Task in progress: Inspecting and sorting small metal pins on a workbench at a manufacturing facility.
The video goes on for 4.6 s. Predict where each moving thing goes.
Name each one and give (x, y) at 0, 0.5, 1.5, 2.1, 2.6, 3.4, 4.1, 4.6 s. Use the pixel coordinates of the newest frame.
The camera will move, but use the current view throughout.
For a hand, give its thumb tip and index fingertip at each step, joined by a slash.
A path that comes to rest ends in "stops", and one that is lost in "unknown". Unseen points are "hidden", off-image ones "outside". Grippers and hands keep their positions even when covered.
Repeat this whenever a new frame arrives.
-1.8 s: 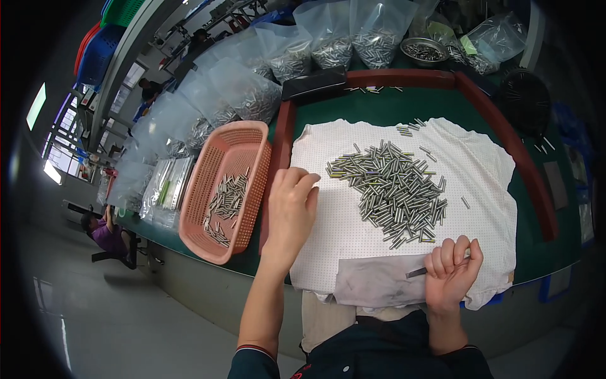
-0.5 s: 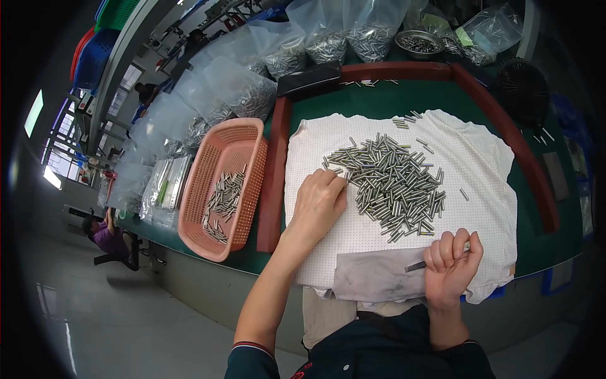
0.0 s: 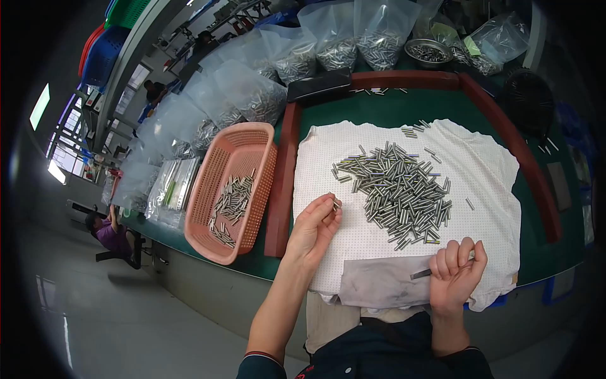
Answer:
slim metal hand tool: (426, 273) (426, 273) (425, 273) (425, 273) (426, 273) (426, 272) (380, 273) (377, 271)
small metal pin: hidden hidden hidden hidden (352, 183) (353, 260) (365, 275) (365, 273)
left hand: (327, 202)/(330, 198) (323, 203)/(326, 201) (326, 202)/(329, 195) (342, 192)/(341, 188) (345, 190)/(345, 186) (344, 264)/(348, 258) (355, 280)/(357, 273) (356, 282)/(357, 274)
right hand: (476, 241)/(462, 265) (476, 240)/(462, 264) (474, 241)/(460, 265) (476, 242)/(460, 266) (475, 241)/(460, 265) (477, 240)/(463, 264) (423, 244)/(405, 268) (424, 244)/(405, 267)

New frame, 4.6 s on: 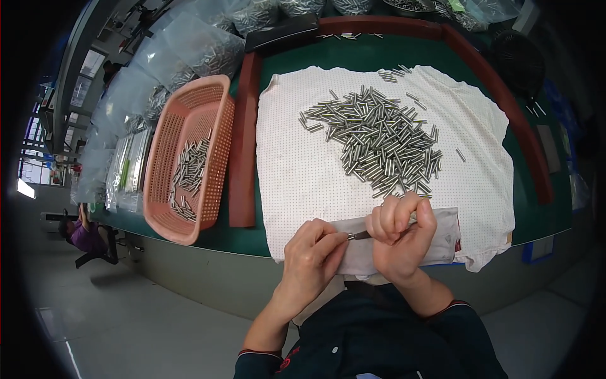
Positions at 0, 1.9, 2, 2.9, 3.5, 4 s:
slim metal hand tool: (365, 234) (356, 232) (353, 232) (443, 226) stops
small metal pin: (349, 236) (350, 237) (350, 237) (347, 231) (265, 212) hidden
left hand: (339, 246)/(340, 238) (337, 246)/(342, 239) (338, 247)/(341, 239) (337, 238)/(335, 235) (261, 219)/(254, 208) (301, 190)/(298, 186)
right hand: (420, 199)/(399, 228) (408, 207)/(384, 232) (403, 214)/(378, 237) (495, 194)/(483, 219) stops

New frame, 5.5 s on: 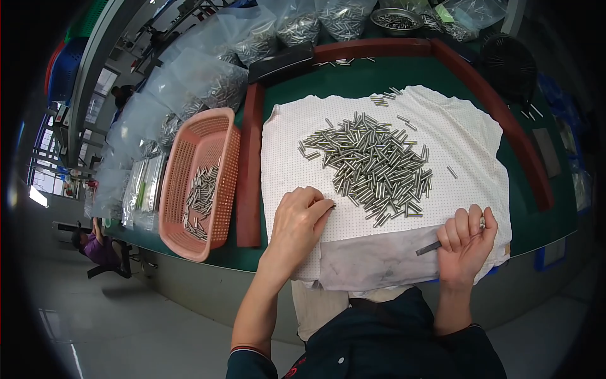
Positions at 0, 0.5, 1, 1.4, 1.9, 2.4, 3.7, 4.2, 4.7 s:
slim metal hand tool: hidden (433, 245) (423, 250) (413, 255) (357, 255) (352, 254) (409, 248) hidden hidden
small metal pin: (333, 207) (333, 202) (298, 191) (340, 262) (346, 258) (345, 258) (344, 256) (324, 233) (326, 234)
left hand: (325, 213)/(328, 204) (328, 208)/(328, 203) (290, 191)/(295, 193) (334, 269)/(335, 261) (339, 263)/(339, 258) (339, 264)/(339, 257) (336, 261)/(337, 254) (315, 231)/(328, 225) (318, 233)/(331, 227)

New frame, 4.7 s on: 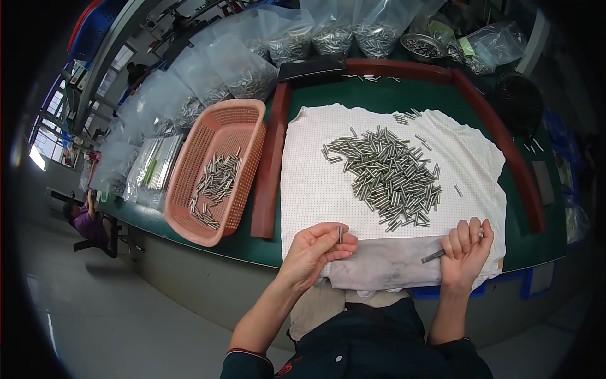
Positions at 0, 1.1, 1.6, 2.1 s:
left hand: (334, 232)/(344, 229) (356, 197)/(353, 192) (353, 201)/(356, 194) (341, 207)/(344, 201)

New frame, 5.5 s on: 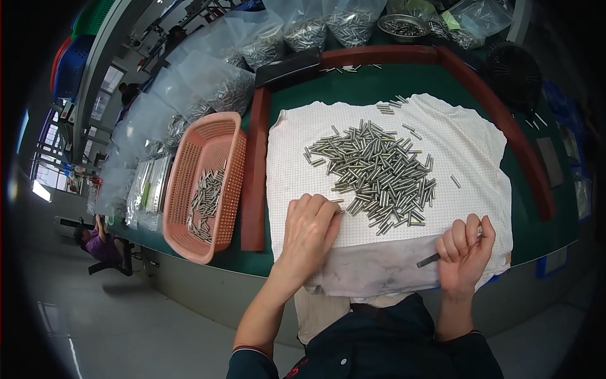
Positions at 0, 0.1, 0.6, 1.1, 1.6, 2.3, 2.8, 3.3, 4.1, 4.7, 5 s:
slim metal hand tool: hidden hidden (434, 258) (434, 258) (434, 257) (434, 258) (434, 259) (377, 265) (354, 261) (385, 260) (405, 258)
small metal pin: (339, 212) (340, 202) (340, 199) (309, 202) hidden hidden hidden hidden hidden hidden hidden
small metal pin: hidden hidden hidden hidden hidden (354, 210) (343, 216) (348, 265) (348, 264) stops
left hand: (336, 219)/(335, 214) (334, 210)/(333, 205) (334, 206)/(336, 195) (302, 204)/(306, 193) (214, 223)/(212, 211) (352, 215)/(350, 208) (336, 223)/(339, 217) (338, 272)/(341, 264) (337, 272)/(342, 264) (336, 271)/(342, 264) (337, 266)/(337, 260)

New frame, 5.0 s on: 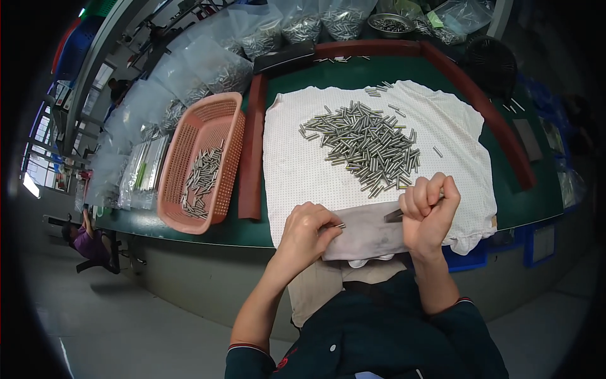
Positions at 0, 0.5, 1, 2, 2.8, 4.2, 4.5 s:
slim metal hand tool: (398, 215) (415, 217) (415, 218) (415, 220) hidden (359, 222) hidden
small metal pin: (340, 226) (327, 210) (312, 193) hidden hidden hidden hidden
small metal pin: hidden hidden hidden hidden (337, 157) (349, 232) (347, 234)
left hand: (332, 232)/(332, 226) (323, 215)/(325, 212) (303, 196)/(310, 189) (333, 171)/(331, 166) (332, 161)/(332, 156) (341, 240)/(342, 231) (340, 240)/(342, 232)
right hand: (444, 176)/(430, 203) (460, 178)/(452, 201) unknown

